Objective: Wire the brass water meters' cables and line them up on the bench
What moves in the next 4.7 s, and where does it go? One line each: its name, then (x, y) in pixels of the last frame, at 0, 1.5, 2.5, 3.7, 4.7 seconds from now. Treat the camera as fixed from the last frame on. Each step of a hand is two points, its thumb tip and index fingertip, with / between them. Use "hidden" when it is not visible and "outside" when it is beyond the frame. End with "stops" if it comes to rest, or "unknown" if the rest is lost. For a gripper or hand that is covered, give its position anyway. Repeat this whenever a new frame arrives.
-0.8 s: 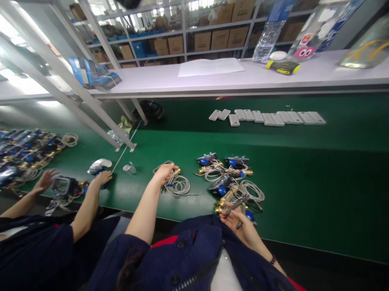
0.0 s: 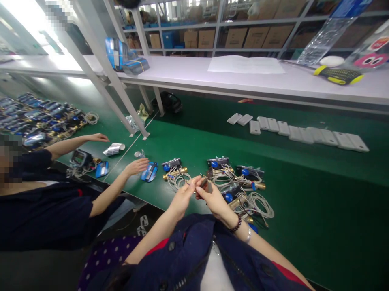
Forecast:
metal cutting pliers: (205, 183) (203, 196) (202, 196) (215, 202) (229, 198)
left hand: (195, 183)/(201, 179) (192, 186)/(194, 193) (194, 186)/(194, 196) (195, 186)/(198, 194) (186, 180)/(183, 164)
right hand: (195, 186)/(198, 186) (198, 202)/(197, 191) (197, 203)/(195, 192) (210, 207)/(210, 197) (220, 195)/(222, 195)

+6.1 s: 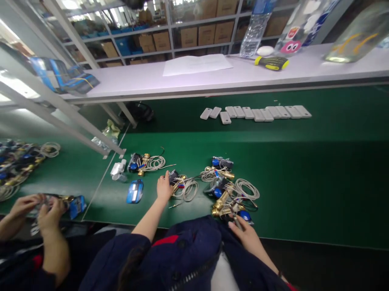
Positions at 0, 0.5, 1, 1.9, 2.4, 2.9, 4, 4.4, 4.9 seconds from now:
metal cutting pliers: (237, 222) (228, 218) (225, 213) (219, 201) (204, 203) (204, 204) (230, 216) (228, 213) (233, 212)
brass water meter with cable: (176, 182) (167, 191) (167, 191) (167, 191) (167, 191) (167, 191) (163, 167) (162, 164) (162, 164)
left hand: (170, 185)/(168, 172) (195, 184)/(193, 184) (182, 174)/(184, 171) (190, 191)/(189, 189) (190, 192)/(193, 195) (192, 196)/(195, 201) (162, 167)/(155, 160) (186, 167)/(187, 161) (196, 178)/(197, 179)
right hand: (229, 222)/(228, 216) (220, 221)/(219, 212) unknown

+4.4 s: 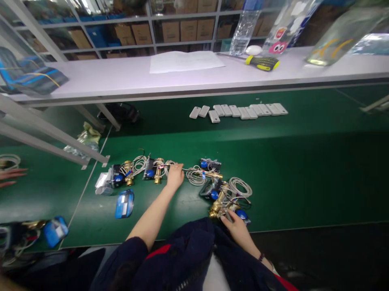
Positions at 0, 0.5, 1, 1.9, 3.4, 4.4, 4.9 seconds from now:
metal cutting pliers: (228, 216) (232, 214) (229, 212) (225, 212) (221, 206) (218, 209) (250, 208)
left hand: (181, 171)/(181, 165) (192, 183)/(193, 183) (191, 183)/(190, 181) (177, 197)/(177, 196) (209, 194)/(208, 193) (207, 202)/(209, 205) (205, 177)/(204, 166)
right hand: (222, 216)/(220, 211) (227, 215)/(223, 209) (225, 213)/(221, 206) (220, 215)/(215, 207) (218, 214)/(212, 199) (214, 214)/(211, 210) (245, 207)/(242, 204)

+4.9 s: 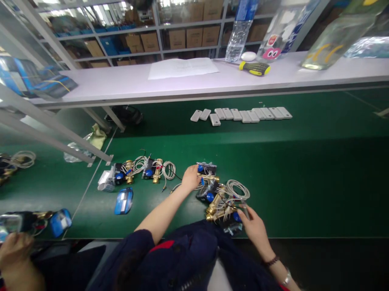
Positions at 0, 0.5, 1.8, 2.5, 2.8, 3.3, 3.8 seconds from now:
metal cutting pliers: (245, 211) (239, 227) (244, 211) (225, 210) (226, 211) (226, 210) (271, 231)
brass water meter with cable: (207, 172) (187, 165) (170, 166) stops
left hand: (201, 178)/(201, 167) (185, 168)/(182, 165) (213, 179)/(217, 180) (211, 196)/(212, 204) (212, 199)/(214, 207) (213, 201)/(214, 209) (211, 183)/(214, 181)
right hand: (239, 210)/(238, 207) (231, 223)/(233, 221) (237, 212)/(235, 204) (219, 216)/(212, 200) (220, 218)/(213, 201) (223, 215)/(218, 205) (264, 231)/(262, 226)

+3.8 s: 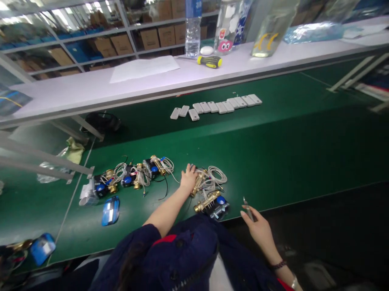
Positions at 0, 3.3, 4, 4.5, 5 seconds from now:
metal cutting pliers: (248, 210) (191, 205) (189, 215) (194, 214) (236, 208)
brass water meter with cable: (196, 181) (173, 167) stops
brass water meter with cable: (213, 205) (213, 205) (213, 205) (213, 205) (206, 199)
left hand: (194, 177)/(197, 175) (166, 213)/(171, 205) (172, 213)/(178, 217) (179, 210)/(185, 215) (198, 205)/(204, 189)
right hand: (242, 211)/(242, 207) (185, 216)/(180, 204) (187, 229)/(175, 212) (188, 225)/(183, 217) (229, 211)/(227, 205)

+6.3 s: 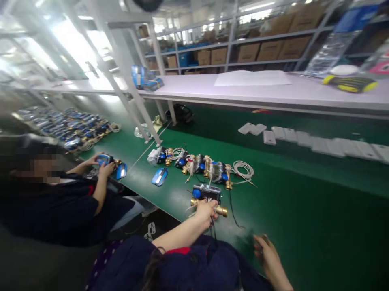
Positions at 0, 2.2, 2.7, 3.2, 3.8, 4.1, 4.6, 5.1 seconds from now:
brass water meter with cable: (208, 200) (193, 194) stops
curled sheet of silver labels: (154, 154) (154, 154) (154, 154) (152, 155) (195, 197) (206, 203) (214, 202) (211, 224)
left hand: (216, 200)/(214, 202) (149, 176)/(148, 178) (153, 184)/(152, 181) (152, 161)/(152, 161) (194, 191)/(197, 194) (205, 207)/(207, 207) (210, 201)/(211, 198) (209, 201)/(214, 204)

